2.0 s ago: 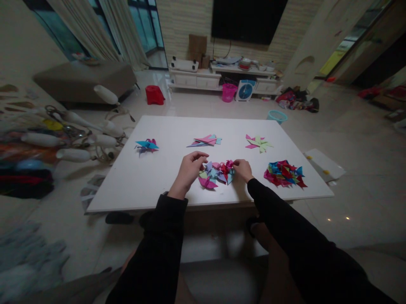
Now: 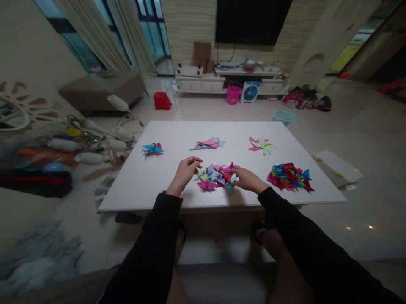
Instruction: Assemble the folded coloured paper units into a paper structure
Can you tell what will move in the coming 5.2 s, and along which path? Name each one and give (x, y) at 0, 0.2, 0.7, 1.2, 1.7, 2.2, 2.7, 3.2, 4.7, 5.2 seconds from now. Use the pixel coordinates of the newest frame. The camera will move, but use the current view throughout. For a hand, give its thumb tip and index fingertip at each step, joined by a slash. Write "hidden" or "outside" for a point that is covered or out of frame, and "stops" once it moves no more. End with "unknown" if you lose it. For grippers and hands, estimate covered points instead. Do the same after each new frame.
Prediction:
blue paper crane: (152, 149) (152, 149) (152, 149) (180, 159) (229, 178) (227, 181) (224, 178) (229, 175) (233, 164) (232, 168)
left hand: (200, 164)/(202, 162) (193, 165)/(193, 162) unknown
right hand: (235, 182)/(229, 176) (231, 188)/(225, 184) (233, 197)/(228, 191) (232, 195)/(227, 191) (239, 172)/(237, 175) (230, 179)/(229, 179) (230, 176)/(228, 176) (233, 171)/(233, 175) (232, 169)/(233, 170) (231, 170)/(233, 171)

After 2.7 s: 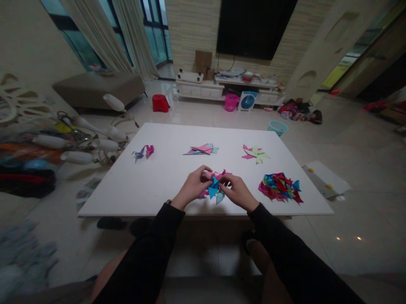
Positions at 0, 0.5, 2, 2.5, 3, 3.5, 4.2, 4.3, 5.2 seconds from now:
blue paper crane: (214, 187) (219, 184) (222, 174) (221, 177) (220, 173) (218, 175) (220, 178) stops
left hand: (213, 184)/(213, 174) (212, 181)/(210, 172) (219, 178)/(214, 167) (218, 179)/(218, 175) (216, 179)/(212, 170) (212, 177)/(216, 172) (214, 180)/(215, 172) (214, 181)/(216, 173) (216, 183)/(217, 175)
right hand: (220, 185)/(218, 185) (223, 180)/(223, 184) (221, 178)/(223, 179) (220, 179)/(223, 180) (220, 179)/(221, 178) (225, 178)/(225, 176) (230, 181)/(227, 171) stops

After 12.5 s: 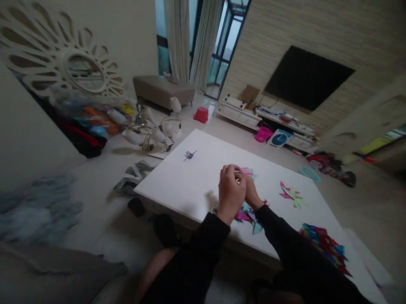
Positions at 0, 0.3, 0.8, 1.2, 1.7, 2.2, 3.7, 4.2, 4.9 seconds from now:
magenta paper crane: (224, 175) (268, 209) (281, 205) (283, 209) (284, 210) (285, 210) (254, 221) (254, 223) (253, 225)
left hand: (239, 178)/(242, 171) (262, 203)/(262, 201) (283, 209)/(279, 209) (286, 211)/(284, 210) (293, 214)/(289, 210) (296, 215)/(288, 211) (257, 188)/(257, 184) stops
right hand: (240, 185)/(236, 184) (279, 214)/(277, 213) (297, 215)/(298, 214) (300, 213)/(298, 211) (292, 213)/(290, 207) (294, 212)/(290, 213) (263, 225)/(260, 225) (263, 231)/(258, 228) (259, 231)/(256, 230)

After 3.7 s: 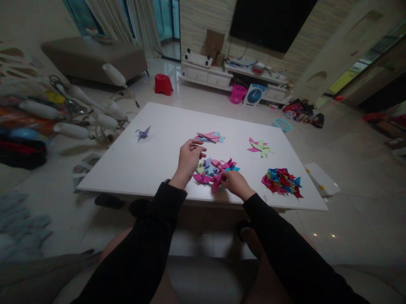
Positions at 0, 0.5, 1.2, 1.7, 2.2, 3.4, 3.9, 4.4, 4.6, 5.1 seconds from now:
purple paper crane: (143, 133) (143, 133) (143, 133) (143, 133) (143, 133) (143, 133) (143, 133) (154, 129) (159, 127) (233, 158)
left hand: (203, 149)/(203, 144) (202, 149)/(203, 145) (204, 150)/(204, 146) (204, 150)/(205, 146) (203, 150)/(204, 146) (191, 151)/(190, 146) (153, 147)/(148, 146) unknown
right hand: (224, 181)/(222, 182) (225, 187)/(221, 185) (220, 188)/(219, 188) (219, 189)/(219, 190) (217, 189)/(220, 189) (218, 196)/(220, 196) (217, 210)/(216, 208) (220, 208)/(219, 207) (221, 205)/(220, 205) (231, 202)/(229, 201)

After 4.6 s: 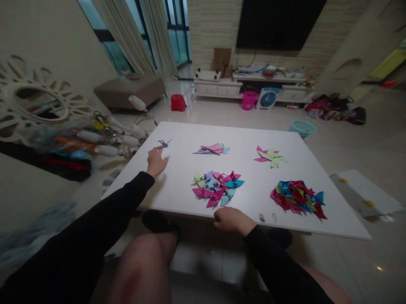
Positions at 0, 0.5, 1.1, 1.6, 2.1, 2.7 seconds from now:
purple paper crane: (164, 144) (227, 176) (226, 184) (227, 187) (244, 193) (241, 198)
left hand: (168, 159)/(166, 150) (217, 177)/(221, 178) (220, 188)/(222, 191) (224, 196)/(226, 198) (212, 186)/(217, 182) (207, 181)/(211, 176)
right hand: (218, 224)/(218, 223) (228, 221)/(228, 220) (235, 185)/(235, 190) (235, 186)/(234, 188) (250, 193)/(249, 193) (251, 196)/(246, 189)

